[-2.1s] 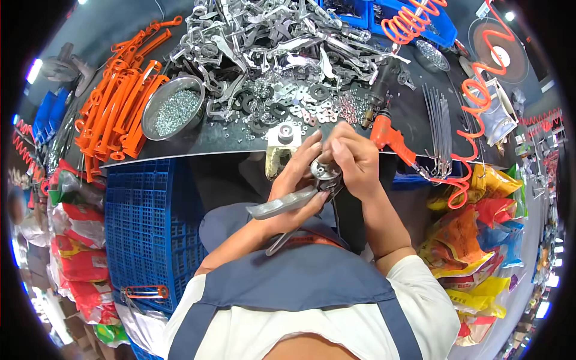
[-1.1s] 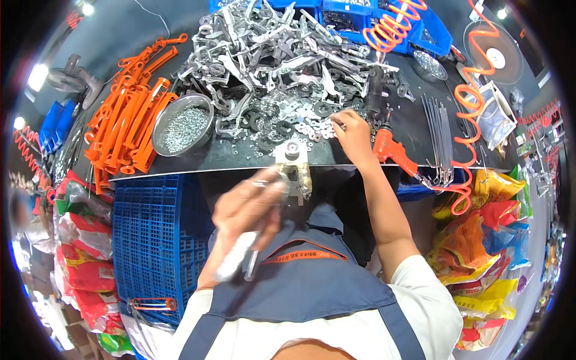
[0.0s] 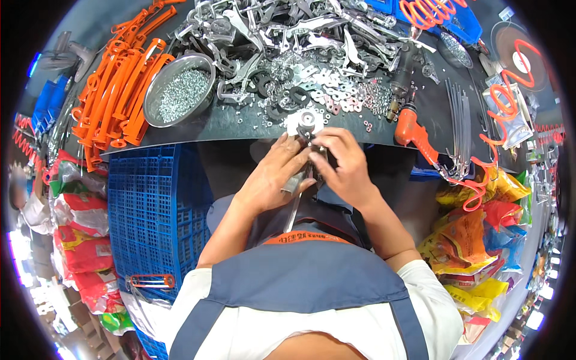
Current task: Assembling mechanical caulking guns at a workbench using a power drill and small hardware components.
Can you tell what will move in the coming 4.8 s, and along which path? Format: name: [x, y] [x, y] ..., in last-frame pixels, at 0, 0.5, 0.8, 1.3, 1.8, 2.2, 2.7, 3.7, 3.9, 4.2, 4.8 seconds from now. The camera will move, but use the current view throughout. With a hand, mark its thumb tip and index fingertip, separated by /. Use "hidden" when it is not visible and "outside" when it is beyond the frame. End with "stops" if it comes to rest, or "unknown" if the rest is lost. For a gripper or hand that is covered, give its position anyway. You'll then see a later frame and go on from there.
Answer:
metal caulking gun handle with rod: [300, 173] [302, 176] [300, 176] [297, 179] [298, 180] [304, 180] [308, 177] [304, 179] [306, 180] [303, 178] [279, 183]
black ring spacer: [311, 139] [308, 137] [306, 147] [307, 148] [308, 152] [306, 152] [307, 151] [303, 154] [306, 154] [303, 153] [288, 162]
left hand: [307, 182]/[311, 148] [310, 180]/[312, 155] [299, 182]/[293, 155] [296, 176]/[304, 160] [298, 175]/[305, 161] [303, 180]/[312, 164] [303, 181]/[313, 162] [306, 183]/[314, 164] [306, 185]/[315, 164] [310, 190]/[312, 163] [294, 184]/[298, 168]
right hand: [319, 152]/[322, 144] [319, 153]/[316, 143] [319, 161]/[317, 152] [319, 170]/[316, 156] [320, 170]/[316, 159] [322, 164]/[321, 154] [362, 75]/[369, 67] [353, 71]/[350, 65] [344, 68]/[344, 63] [359, 51]/[355, 44] [417, 34]/[415, 28]

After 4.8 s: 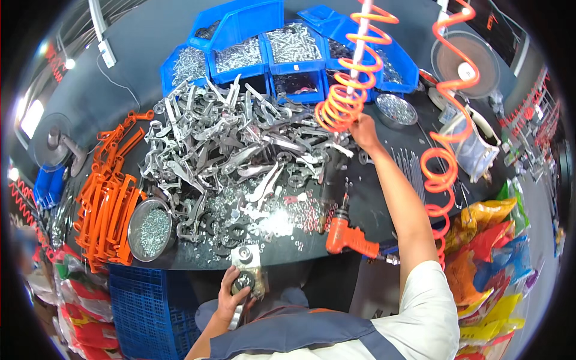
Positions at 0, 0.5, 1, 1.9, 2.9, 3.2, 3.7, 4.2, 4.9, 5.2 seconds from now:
metal caulking gun handle with rod: [239, 299] hidden hidden hidden hidden [247, 308] [248, 299] [255, 299] [248, 306] [248, 306]
orange caulking gun barrel frame: hidden hidden hidden hidden hidden hidden hidden hidden [121, 247] [130, 218]
bunch of round metal discs: hidden hidden hidden hidden [304, 84] [313, 93] [367, 160] [252, 181] [257, 193] [257, 193]
black ring spacer: [244, 282] hidden hidden hidden hidden hidden [249, 278] [255, 277] [248, 281] [248, 281]
left hand: [254, 296]/[250, 288] [257, 309]/[255, 303] [237, 330]/[235, 323] [239, 328]/[235, 319] [248, 307]/[240, 295] [253, 310]/[244, 296] [270, 301]/[257, 284] [278, 297]/[265, 281] [166, 264]/[160, 255] [134, 231]/[132, 228]
right hand: [347, 120]/[344, 114] [296, 95]/[303, 85] [294, 95]/[305, 89] [288, 99]/[290, 88] [298, 73]/[298, 74] [309, 84]/[309, 92] [374, 122]/[359, 133] [254, 160]/[262, 157] [284, 198]/[289, 184] [283, 202]/[288, 198]

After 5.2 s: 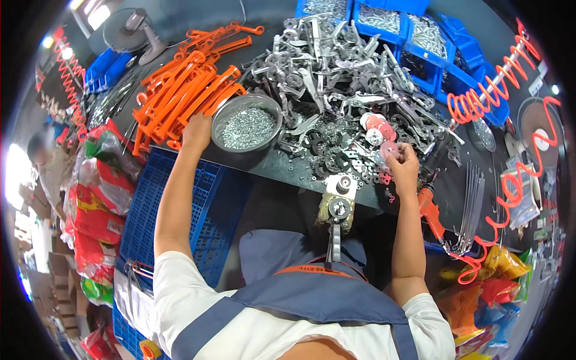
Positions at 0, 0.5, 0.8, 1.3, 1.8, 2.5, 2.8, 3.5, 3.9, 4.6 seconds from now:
orange caulking gun barrel frame: [212, 108] [212, 87] [356, 182] [304, 147] [322, 158] [345, 164] [346, 165] [331, 155] stops
orange pneumatic drill: [428, 209] [428, 209] [428, 209] [428, 209] [428, 209] [428, 209] [428, 209] [423, 201] [444, 202] [396, 235]
round metal disc: [390, 150] [372, 183] [357, 182] [376, 197] [357, 208] [342, 212] stops
left hand: [208, 123]/[206, 120] [198, 102]/[212, 107] [332, 208]/[339, 185] [331, 209]/[334, 181] [333, 218]/[335, 193] [333, 225]/[335, 194] [335, 225]/[332, 212] [248, 127]/[245, 119] [250, 114]/[250, 115] [303, 213]/[308, 211]
right hand: [388, 153]/[392, 152] [373, 180]/[376, 178] [360, 183]/[358, 177] [382, 203]/[383, 199] [362, 216]/[366, 213] [351, 221]/[351, 217] [354, 225]/[350, 218] [427, 216]/[434, 197] [441, 214]/[446, 199] [380, 260]/[370, 241]

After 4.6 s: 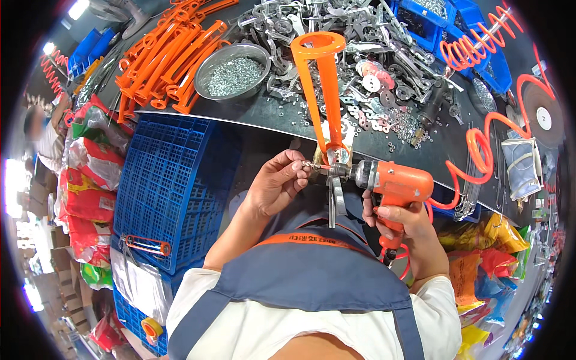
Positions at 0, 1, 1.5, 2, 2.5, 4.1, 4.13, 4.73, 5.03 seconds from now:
orange caulking gun barrel frame: [322, 90] [322, 90] [358, 114] [361, 99] [358, 104] [361, 102] [362, 102] [366, 105] [356, 102]
orange pneumatic drill: [399, 184] [402, 185] [389, 146] [367, 125] [417, 192] [403, 176] [402, 172] [359, 136] [447, 160]
left hand: [295, 160]/[300, 158] [310, 165]/[314, 169] [334, 179]/[337, 171] [334, 174]/[333, 168] [297, 173]/[309, 177] [317, 176]/[311, 153] [324, 179]/[313, 148] [343, 174]/[327, 133] [349, 160]/[342, 124]
right hand: [383, 211]/[371, 191] [385, 213]/[378, 194] [392, 182]/[381, 162] [384, 166]/[376, 151] [402, 220]/[394, 199] [396, 211]/[390, 190] [396, 207]/[390, 185] [391, 180]/[381, 168] [447, 175]/[444, 163]

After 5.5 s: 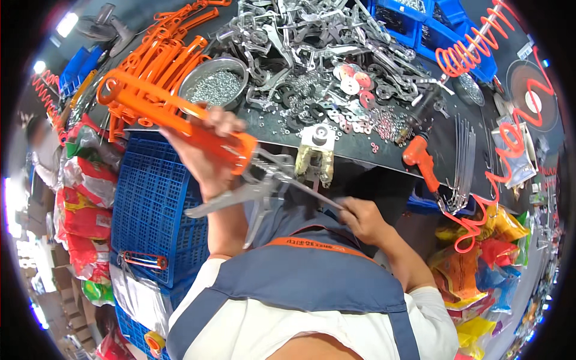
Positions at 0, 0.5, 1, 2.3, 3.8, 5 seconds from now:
metal caulking gun handle with rod: [261, 187] [289, 194] [303, 191] [302, 190] [303, 186] [165, 248]
orange caulking gun barrel frame: [176, 121] [256, 99] [330, 111] [319, 102] [327, 101] [145, 173]
black pneumatic nut driver: [420, 108] [420, 108] [420, 108] [408, 99] outside [419, 106]
left hand: [157, 132]/[204, 104] [292, 135]/[299, 131] [331, 147]/[326, 138] [325, 133]/[322, 130] [332, 129]/[326, 127] [159, 192]/[156, 196]
right hand: [340, 217]/[340, 204] [326, 138]/[335, 122] [353, 125]/[358, 109] [404, 103]/[401, 96] [311, 1]/outside [274, 209]/[266, 196]

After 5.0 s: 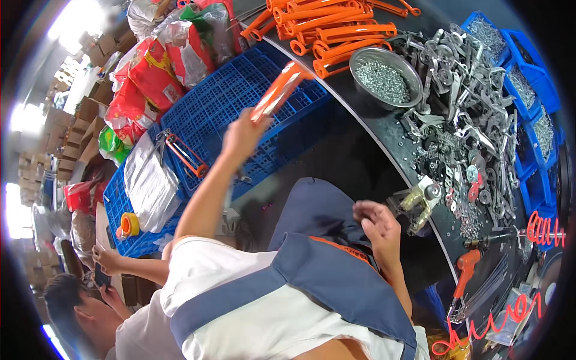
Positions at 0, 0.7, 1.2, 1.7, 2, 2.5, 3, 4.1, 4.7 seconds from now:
metal caulking gun handle with rod: [236, 171] [169, 162] stops
orange caulking gun barrel frame: [279, 93] [199, 185] stops
metal caulking gun handle: hidden hidden [411, 116] [411, 116] [411, 116] [429, 114] [399, 215] [367, 192] [392, 175]
left hand: [262, 115]/[252, 116] [146, 189]/[141, 178] [162, 163]/[162, 154] [140, 184]/[139, 179] [268, 141]/[264, 137] [417, 114]/[422, 110] [404, 188]/[403, 191] [376, 192]/[391, 165] [385, 192]/[390, 181]
right hand: [363, 217]/[363, 201] [362, 229]/[359, 223] [345, 232]/[344, 227] [362, 233]/[362, 228] [373, 234]/[372, 226] [389, 254]/[388, 248] [398, 244]/[407, 240] [414, 166]/[417, 164] [395, 198]/[398, 197]

